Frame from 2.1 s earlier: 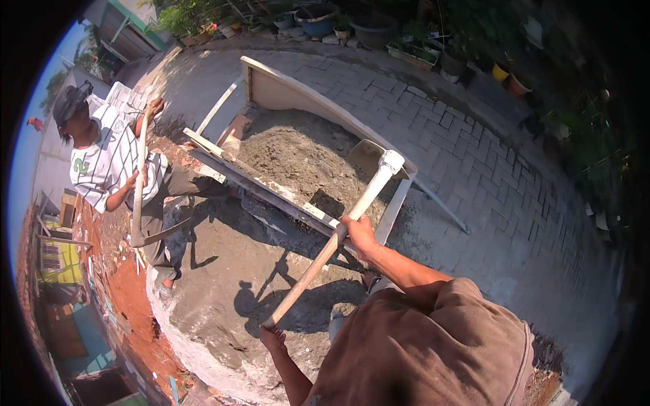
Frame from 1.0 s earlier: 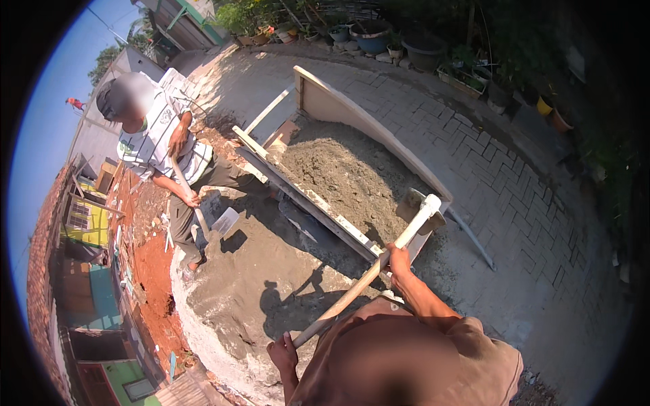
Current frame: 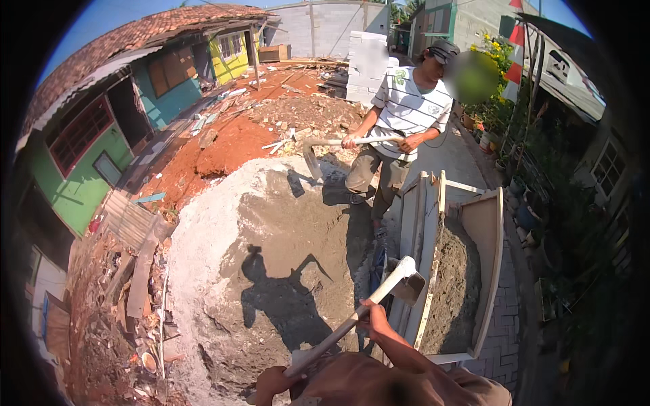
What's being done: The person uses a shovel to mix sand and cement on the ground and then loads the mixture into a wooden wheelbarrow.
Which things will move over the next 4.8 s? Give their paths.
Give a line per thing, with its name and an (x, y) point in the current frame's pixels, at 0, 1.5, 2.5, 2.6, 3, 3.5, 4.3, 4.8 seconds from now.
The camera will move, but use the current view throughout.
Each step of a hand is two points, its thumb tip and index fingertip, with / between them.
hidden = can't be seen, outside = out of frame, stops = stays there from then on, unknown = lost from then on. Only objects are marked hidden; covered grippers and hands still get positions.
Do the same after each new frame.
long wooden-handled hoe: (366, 308) (284, 299) (426, 325) (447, 294) (479, 265) (420, 324) (303, 205) (263, 215)
left hand: (306, 377)/(289, 374) (285, 318)/(285, 324) (452, 253)/(436, 256) (460, 207)/(445, 214) (355, 222)/(358, 235) (294, 313)/(295, 321) (263, 306)/(276, 319) (268, 308)/(265, 311)
right hand: (364, 299)/(364, 304) (284, 309)/(284, 314) (433, 358)/(429, 356) (459, 338)/(455, 338) (510, 260)/(508, 266) (430, 310)/(427, 313) (256, 186)/(252, 186) (244, 286)/(254, 281)

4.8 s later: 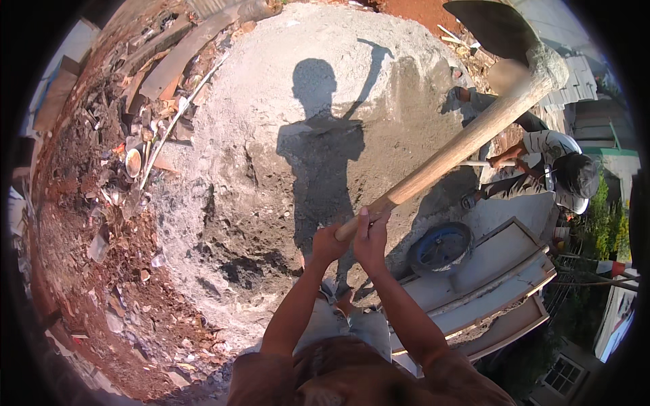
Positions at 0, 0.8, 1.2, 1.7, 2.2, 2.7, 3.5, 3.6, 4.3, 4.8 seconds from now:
long wooden-handled hoe: (462, 147) (345, 233) (378, 294) (418, 366) (447, 357) (428, 362) (428, 203) (399, 193) (389, 309) (398, 395)
left hand: (352, 237)/(345, 234) (333, 260)/(327, 252) (384, 349)/(370, 329) outside/(470, 393) (459, 324)/(472, 310) (357, 340)/(349, 328) (389, 282)/(378, 282) (373, 286)/(363, 282) (382, 362)/(369, 367) outside
right hand: (365, 214)/(377, 208) (402, 285)/(396, 287) (379, 293)/(361, 290) (412, 352)/(407, 347) (453, 373)/(449, 371) (455, 371)/(452, 372) (419, 240)/(429, 235) (385, 247)/(391, 245) (382, 297)/(377, 299) (392, 365)/(390, 366)

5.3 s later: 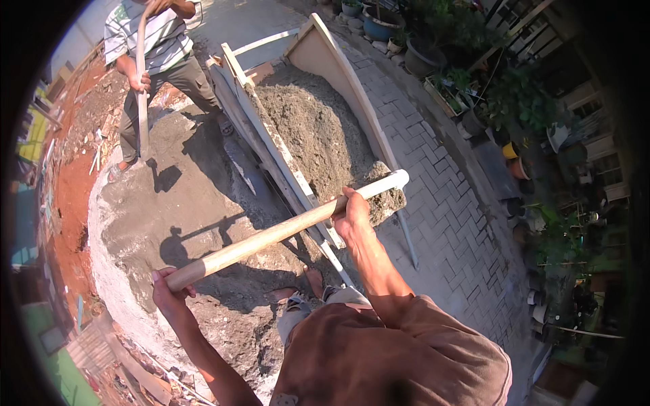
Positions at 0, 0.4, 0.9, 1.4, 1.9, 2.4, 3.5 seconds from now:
long wooden-handled hoe: (315, 216) (371, 206) (284, 274) (249, 304) (256, 316) (256, 301) (256, 301)
left hand: (153, 276)/(177, 273) (235, 297)/(239, 291) (311, 394)/(306, 396) (281, 342)/(279, 350) (268, 327)/(258, 334) (337, 338)/(338, 339) (388, 270)/(383, 273)
right hand: (343, 189)/(342, 192) (366, 196)/(365, 202) (267, 280)/(270, 284) (301, 267)/(304, 253) (398, 245)/(401, 250) (371, 251)/(372, 250) (433, 229)/(434, 229)

